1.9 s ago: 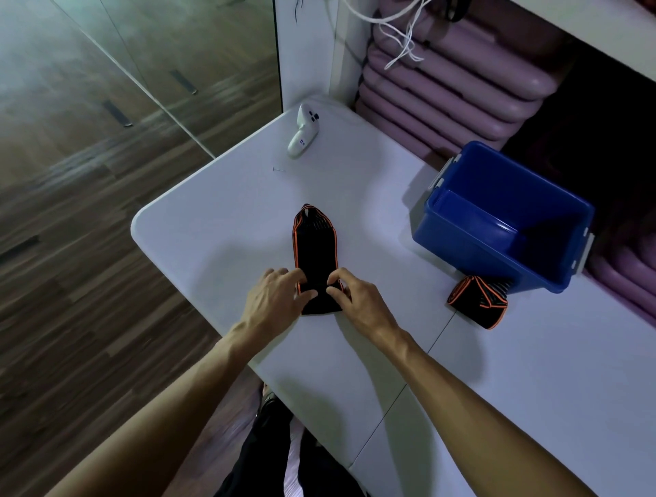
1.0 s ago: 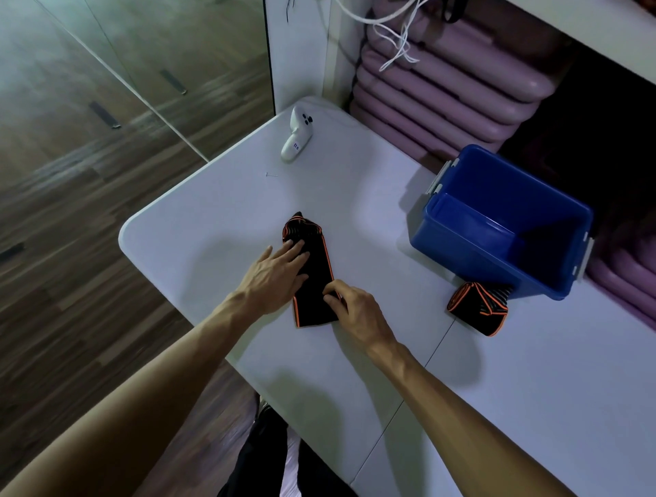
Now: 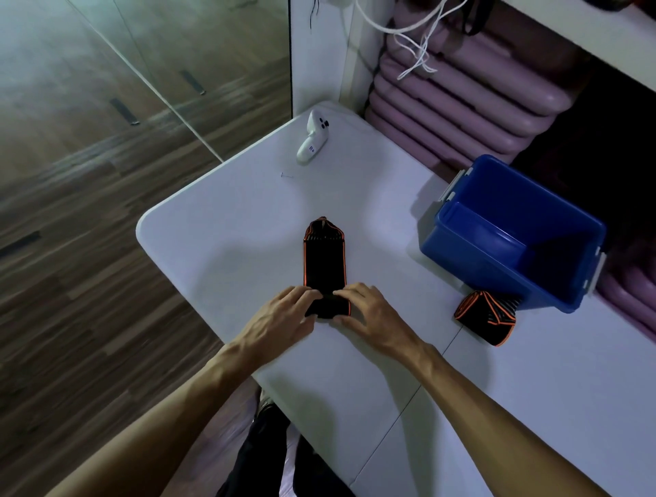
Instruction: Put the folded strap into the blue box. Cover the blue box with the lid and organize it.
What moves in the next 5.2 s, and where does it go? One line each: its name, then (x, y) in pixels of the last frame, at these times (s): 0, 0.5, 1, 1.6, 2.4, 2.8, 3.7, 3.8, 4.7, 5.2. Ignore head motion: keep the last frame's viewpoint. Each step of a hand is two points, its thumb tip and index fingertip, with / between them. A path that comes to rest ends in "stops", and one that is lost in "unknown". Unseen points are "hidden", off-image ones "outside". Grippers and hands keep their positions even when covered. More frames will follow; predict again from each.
black strap with orange trim: (325, 268) (322, 273) (322, 272) (322, 275) (407, 255) (522, 204) (471, 205) (472, 204) (486, 207) (486, 207)
left hand: (313, 315)/(317, 295) (317, 285)/(314, 282) (325, 304)/(313, 279) (314, 289)/(308, 273) (389, 258)/(397, 242) (496, 188)/(502, 157) (466, 197)/(470, 171) (466, 196)/(471, 169) (476, 214)/(473, 197) (474, 216)/(473, 197)
right hand: (334, 317)/(335, 292) (336, 284)/(339, 282) (333, 283)/(336, 283) (332, 286)/(336, 280) (404, 278)/(422, 246) (518, 227)/(538, 207) (474, 226)/(483, 215) (475, 222)/(486, 213) (476, 338)/(515, 308) (475, 332)/(494, 308)

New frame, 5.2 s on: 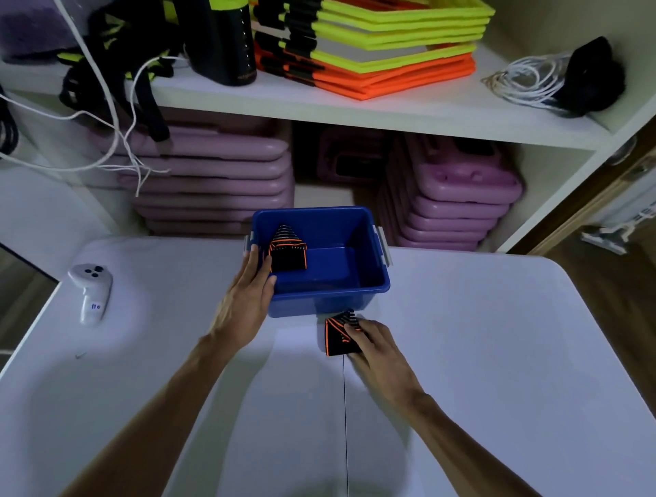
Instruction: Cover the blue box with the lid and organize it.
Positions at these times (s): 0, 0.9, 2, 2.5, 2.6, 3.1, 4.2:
black strap with orange trim: (342, 335) (318, 254) hidden hidden hidden hidden hidden
left hand: (274, 277)/(268, 256) (264, 279)/(263, 252) outside unknown
right hand: (351, 354)/(349, 325) (327, 264)/(320, 238) outside unknown

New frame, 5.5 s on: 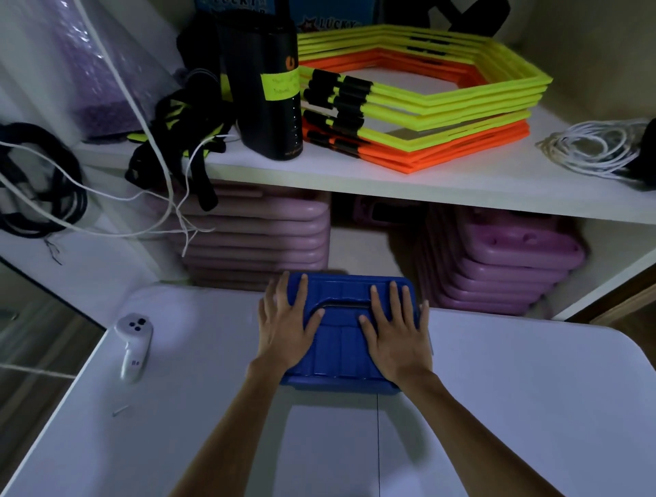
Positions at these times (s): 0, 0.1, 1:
left hand: (318, 307)/(290, 275) (308, 312)/(260, 285) (319, 314)/(299, 283)
right hand: (365, 316)/(379, 284) (365, 317)/(378, 285) (378, 314)/(422, 300)

